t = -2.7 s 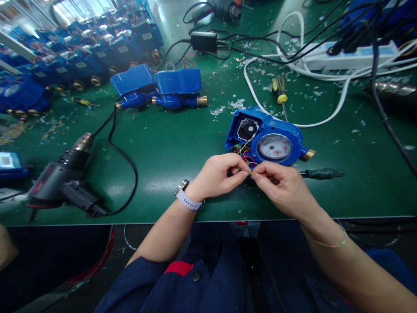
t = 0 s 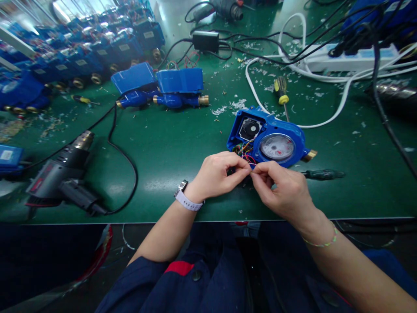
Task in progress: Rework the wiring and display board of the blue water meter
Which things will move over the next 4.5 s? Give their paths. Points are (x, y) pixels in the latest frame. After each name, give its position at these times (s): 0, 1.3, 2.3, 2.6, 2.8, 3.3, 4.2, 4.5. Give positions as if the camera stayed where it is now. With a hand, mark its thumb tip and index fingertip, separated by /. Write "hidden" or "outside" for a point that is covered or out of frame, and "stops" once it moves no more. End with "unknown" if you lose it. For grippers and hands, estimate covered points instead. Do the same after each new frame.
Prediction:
right hand: (254, 173)/(254, 176) (252, 171)/(252, 176) (253, 178)/(246, 176) (250, 178)/(252, 185) (251, 180)/(253, 187) (251, 179)/(252, 187) (252, 178)/(255, 189) (251, 174)/(256, 190)

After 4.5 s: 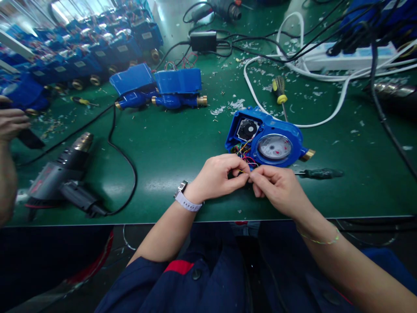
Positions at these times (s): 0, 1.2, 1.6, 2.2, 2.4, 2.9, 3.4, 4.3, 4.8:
left hand: (245, 174)/(246, 178) (246, 174)/(245, 177) (239, 171)/(237, 176) (240, 164)/(245, 165) (239, 161)/(242, 161) (232, 160)/(240, 161) (239, 162)/(241, 147) (233, 155)/(232, 139) (242, 160)/(239, 162)
right hand: (249, 174)/(254, 190) (250, 178)/(244, 181) (252, 177)/(247, 183) (253, 167)/(247, 176) (253, 173)/(245, 173) (255, 166)/(251, 174) (247, 177)/(246, 171) (260, 169)/(255, 175) (258, 170)/(257, 178)

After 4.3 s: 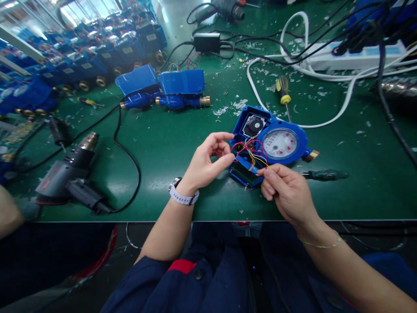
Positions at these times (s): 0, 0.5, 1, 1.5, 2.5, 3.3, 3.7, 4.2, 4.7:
blue display board with colored wires: (246, 170) (248, 170) (252, 172) (249, 170) (253, 171) (253, 169) (253, 169) (254, 168) (252, 172)
left hand: (235, 155)/(235, 139) (245, 160)/(242, 162) (247, 170)/(247, 175) (249, 169)/(245, 177) (252, 173)/(256, 174) (254, 173)/(250, 177) (254, 171)/(246, 178) (248, 159)/(245, 162) (249, 157)/(241, 162)
right hand: (263, 169)/(258, 175) (261, 170)/(260, 178) (258, 176)/(253, 169) (253, 173)/(250, 172) (261, 171)/(258, 172) (263, 169)/(258, 169) (257, 171)/(253, 171) (281, 173)/(280, 169) (265, 173)/(265, 171)

